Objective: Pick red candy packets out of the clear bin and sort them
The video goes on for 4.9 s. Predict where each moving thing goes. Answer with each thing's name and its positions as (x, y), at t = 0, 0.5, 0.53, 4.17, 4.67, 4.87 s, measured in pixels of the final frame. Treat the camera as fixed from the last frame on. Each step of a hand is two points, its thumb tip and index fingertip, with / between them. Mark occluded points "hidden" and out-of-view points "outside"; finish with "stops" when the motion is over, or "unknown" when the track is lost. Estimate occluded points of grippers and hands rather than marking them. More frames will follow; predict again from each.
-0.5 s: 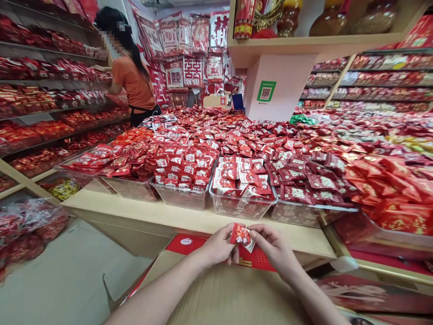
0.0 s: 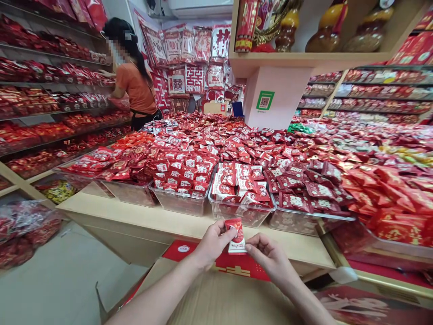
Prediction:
red and white candy packet: (235, 236) (245, 249) (245, 249) hidden hidden hidden
left hand: (238, 230)/(238, 227) (247, 258)/(247, 234) (247, 257)/(246, 232) unknown
right hand: (247, 244)/(247, 247) (253, 239)/(253, 245) (253, 239)/(253, 244) (241, 268)/(239, 268) (242, 273)/(241, 275) (242, 273)/(241, 275)

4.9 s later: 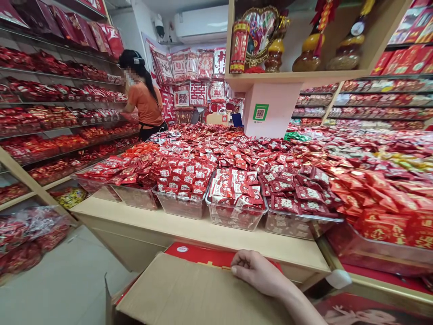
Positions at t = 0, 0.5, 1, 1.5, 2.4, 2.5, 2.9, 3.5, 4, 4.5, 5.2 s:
handful of red and white candy packets: hidden (229, 226) (226, 235) (226, 239) (220, 234) (224, 234) (226, 239) (225, 241) (223, 243) (224, 241) (226, 235)
red and white candy packet: hidden hidden hidden hidden (239, 225) (252, 205) (259, 180) (244, 176) (223, 169) stops
right hand: (234, 269)/(233, 272) (236, 224)/(233, 213) (241, 230)/(238, 214) (233, 237)/(229, 228) (249, 223)/(251, 221) (261, 207)/(263, 204) (263, 177)/(263, 175) (247, 173)/(245, 171) (226, 165)/(228, 164) (230, 167)/(229, 167) (239, 230)/(241, 238)

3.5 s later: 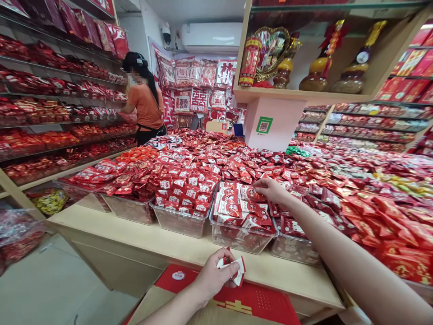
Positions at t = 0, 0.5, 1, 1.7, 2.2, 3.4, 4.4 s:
red and white candy packet: (253, 192) (229, 182) (231, 185) (231, 185) (231, 185) (231, 185) hidden
red and white candy packet: hidden hidden hidden (252, 260) (245, 258) (252, 221) (253, 221)
left hand: (240, 263)/(233, 264) (241, 266)/(233, 267) (240, 265)/(234, 264) (240, 260)/(238, 259) (230, 247)/(239, 255) (238, 262)/(232, 251) (239, 260)/(236, 250)
right hand: (256, 189)/(254, 187) (232, 178)/(234, 177) (238, 181)/(237, 181) (253, 261)/(254, 270) (259, 267)/(256, 261) (262, 224)/(255, 224) (256, 267)/(256, 268)

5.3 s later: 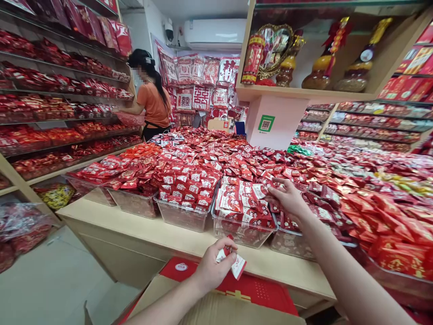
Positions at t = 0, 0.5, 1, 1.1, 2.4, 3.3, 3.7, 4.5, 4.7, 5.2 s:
handful of red and white candy packets: (231, 260) (233, 265) (234, 262) (237, 264) (232, 277) (239, 271) (236, 285) (233, 290) (233, 292) (235, 254)
red and white candy packet: (265, 190) (249, 188) (250, 189) (253, 190) (253, 190) (253, 190) (253, 190) hidden hidden hidden
red and white candy packet: hidden hidden hidden hidden hidden (254, 213) (235, 250) (251, 182) stops
left hand: (236, 254)/(236, 251) (237, 259)/(239, 255) (237, 255)/(234, 232) (237, 259)/(226, 225) (234, 245)/(238, 262) (236, 246)/(240, 239) (243, 260)/(243, 273) (241, 274)/(247, 273) (241, 275)/(248, 275) (235, 259)/(229, 229)
right hand: (266, 186)/(272, 183) (252, 188)/(257, 191) (255, 190)/(256, 195) (245, 216)/(244, 217) (243, 263)/(237, 245) (256, 227)/(255, 225) (239, 251)/(235, 233) (254, 181)/(254, 179) (253, 182)/(252, 181) (248, 230)/(245, 226)

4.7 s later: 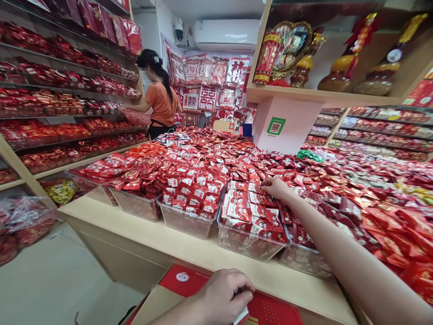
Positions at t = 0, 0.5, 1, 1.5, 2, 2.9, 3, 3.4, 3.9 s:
handful of red and white candy packets: (241, 314) (243, 271) (244, 269) (248, 264) (236, 268) (273, 217) (270, 217) (264, 216) (261, 215)
left hand: (251, 296)/(257, 295) (245, 278)/(239, 242) (254, 282)/(243, 240) (254, 276)/(246, 242) (253, 280)/(244, 245) (249, 286)/(255, 271) (250, 287)/(256, 272) (249, 292)/(256, 278) (249, 297)/(255, 290)
right hand: (263, 188)/(261, 186) (260, 244)/(257, 240) (258, 275)/(258, 275) (265, 272)/(265, 271) (255, 284)/(252, 264) (280, 220)/(284, 220) (277, 221)/(280, 215) (272, 215)/(272, 213) (264, 217)/(258, 213)

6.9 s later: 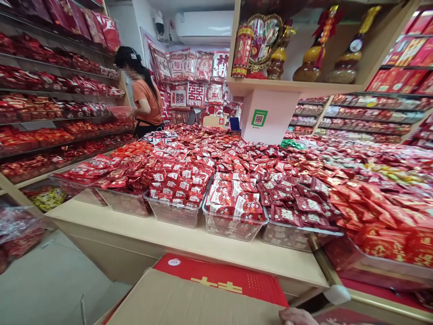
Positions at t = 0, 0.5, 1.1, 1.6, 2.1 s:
handful of red and white candy packets: hidden hidden (213, 257) (224, 239) (222, 239)

